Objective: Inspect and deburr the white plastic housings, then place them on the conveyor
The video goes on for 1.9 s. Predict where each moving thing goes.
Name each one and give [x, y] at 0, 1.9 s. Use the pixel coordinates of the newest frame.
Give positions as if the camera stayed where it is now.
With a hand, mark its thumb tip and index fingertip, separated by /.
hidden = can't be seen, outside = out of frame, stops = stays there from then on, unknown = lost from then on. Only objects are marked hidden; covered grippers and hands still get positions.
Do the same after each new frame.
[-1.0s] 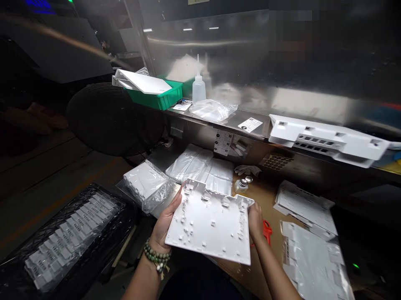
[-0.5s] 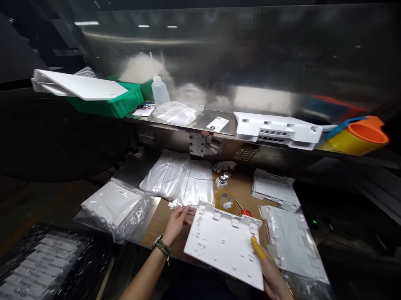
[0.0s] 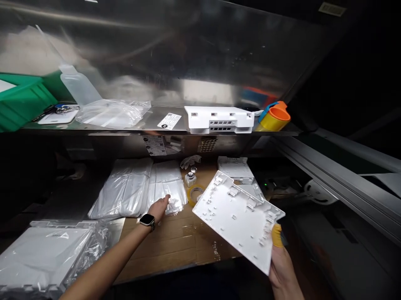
white plastic housing: [237, 218] [180, 215]
right hand: [273, 224]/[255, 218] [187, 223]/[188, 219]

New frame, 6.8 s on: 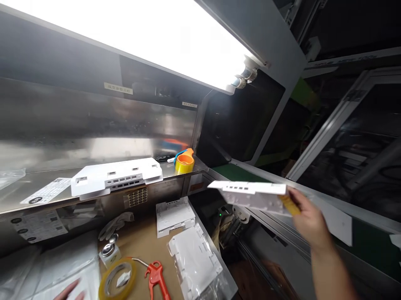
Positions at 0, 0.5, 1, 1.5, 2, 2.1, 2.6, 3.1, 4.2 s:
white plastic housing: [252, 197] outside outside outside outside outside outside outside outside
right hand: [275, 207]/[271, 194] [184, 295]/[177, 279] outside/[134, 284] outside/[124, 279] [146, 297]/[143, 277] [150, 298]/[144, 283] outside/[155, 274] outside/[150, 298] outside/[141, 293]

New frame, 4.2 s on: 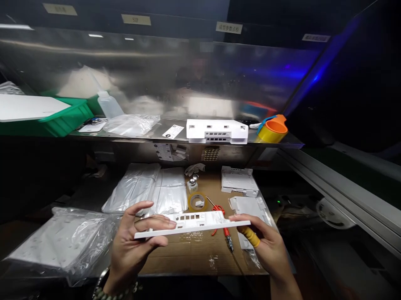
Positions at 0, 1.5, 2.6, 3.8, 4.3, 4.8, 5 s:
white plastic housing: [193, 224] [139, 228] [178, 216] [175, 220] stops
small white wipe: [199, 203] [188, 202] [201, 203] [197, 204] [195, 208] [261, 186] [258, 193]
left hand: [167, 231]/[149, 204] [132, 244]/[133, 234] [171, 236]/[176, 224] [168, 242]/[177, 229] [171, 239]/[177, 229] [163, 240]/[164, 232] [158, 237]/[158, 234]
right hand: [237, 228]/[234, 219] [190, 206]/[190, 202] [207, 211]/[204, 199] [200, 209]/[194, 210] [197, 214]/[191, 215] [260, 181]/[264, 180] [263, 187]/[271, 182]

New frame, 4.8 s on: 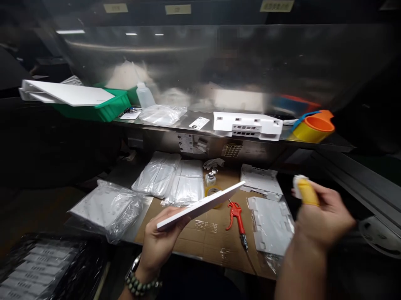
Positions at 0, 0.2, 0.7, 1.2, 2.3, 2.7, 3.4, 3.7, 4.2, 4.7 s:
white plastic housing: [200, 206] [201, 205] [192, 201] [189, 193] [188, 192] [171, 197] [177, 212] [182, 216] [181, 217] [185, 219]
small white wipe: [299, 184] [299, 191] [226, 198] [209, 229] [218, 212] [234, 207] [239, 184] [228, 179] [221, 186] [198, 198]
left hand: [189, 220]/[190, 213] [185, 217]/[186, 214] [180, 213]/[170, 187] [168, 183]/[185, 178] [168, 185]/[179, 178] [147, 189]/[161, 185] [151, 207]/[161, 189] [163, 219]/[171, 200] [180, 214]/[173, 189] [190, 219]/[192, 196]
right hand: [294, 181]/[299, 180] [299, 187]/[308, 184] [229, 203]/[225, 198] [210, 229]/[206, 224] [228, 219]/[216, 212] [248, 214]/[237, 205] [249, 191]/[239, 184] [238, 181]/[229, 177] [231, 195]/[222, 187] [209, 202]/[201, 194]

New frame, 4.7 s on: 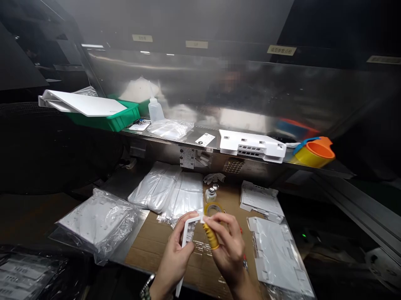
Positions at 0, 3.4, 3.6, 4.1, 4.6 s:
white plastic housing: [187, 242] [158, 271] [192, 265] [249, 271] [249, 264]
small white wipe: [202, 218] [212, 212] stops
left hand: [193, 243]/[196, 216] [144, 269]/[153, 260] [173, 256]/[178, 255] [187, 219]/[187, 214] [188, 209]/[188, 207]
right hand: [214, 225]/[207, 215] [232, 233]/[230, 230] [231, 259]/[221, 254] [281, 295]/[273, 285] [273, 289]/[271, 280]

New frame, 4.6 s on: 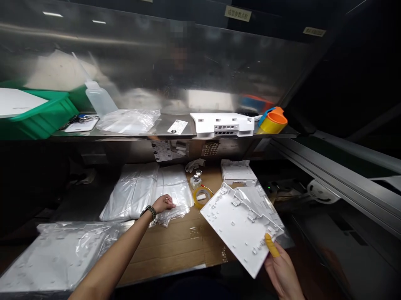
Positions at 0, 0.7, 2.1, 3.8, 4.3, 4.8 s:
white plastic housing: [241, 227] [193, 218] hidden [266, 205] stops
white plastic housing: hidden hidden outside [345, 180] [224, 212] [211, 221]
clear plastic bag: [172, 194] [171, 194] hidden [271, 206] stops
left hand: [177, 203]/[176, 201] [174, 190]/[173, 185] unknown
right hand: [263, 238]/[259, 232] [202, 230]/[203, 221] unknown

